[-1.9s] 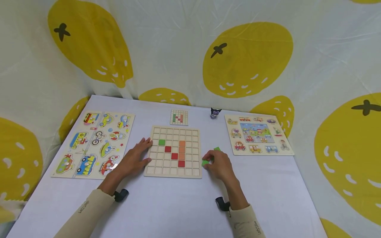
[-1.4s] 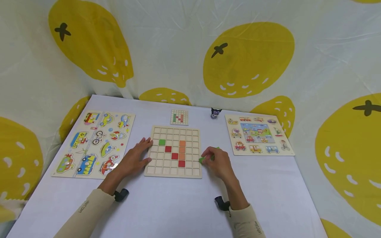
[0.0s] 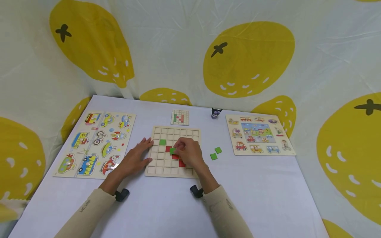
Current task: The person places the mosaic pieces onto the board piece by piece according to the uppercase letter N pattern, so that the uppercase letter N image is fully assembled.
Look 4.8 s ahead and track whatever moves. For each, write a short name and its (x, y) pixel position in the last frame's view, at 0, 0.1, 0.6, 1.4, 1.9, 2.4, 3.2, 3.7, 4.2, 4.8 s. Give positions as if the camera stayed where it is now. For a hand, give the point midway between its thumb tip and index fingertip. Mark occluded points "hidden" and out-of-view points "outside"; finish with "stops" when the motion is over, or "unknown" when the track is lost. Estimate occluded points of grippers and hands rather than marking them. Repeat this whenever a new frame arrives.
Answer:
green square mosaic tile: (173, 151) (170, 151) (162, 148) stops
green square mosaic tile: (214, 157) (214, 157) (214, 157) (214, 157) (214, 157) (213, 156) (213, 156) (209, 159) (203, 156) (185, 155)
right hand: (178, 150) (175, 149) (168, 147) (167, 148) (180, 148) (199, 150) (219, 155) (215, 159) (207, 155) (190, 155)

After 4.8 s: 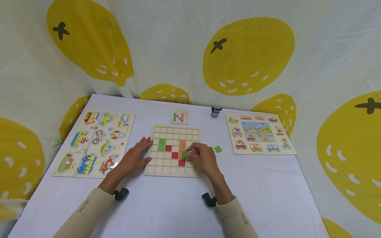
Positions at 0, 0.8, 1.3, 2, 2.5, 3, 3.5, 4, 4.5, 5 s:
green square mosaic tile: (185, 155) (166, 156) (161, 154) stops
green square mosaic tile: (218, 149) (218, 149) (218, 149) (218, 149) (218, 149) (218, 149) (217, 149) (218, 149) (217, 150) (210, 152)
right hand: (189, 155) (170, 155) (166, 154) (166, 154) (183, 148) (206, 148) (220, 149) (221, 150) (221, 151) (214, 152)

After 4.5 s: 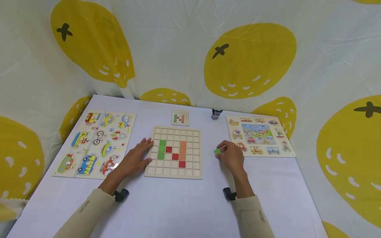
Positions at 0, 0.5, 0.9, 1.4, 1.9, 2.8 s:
green square mosaic tile: (217, 151) (210, 154) (200, 157) (183, 159) (166, 163) (160, 164)
right hand: (221, 153) (214, 154) (204, 157) (188, 160) (171, 162) (169, 159)

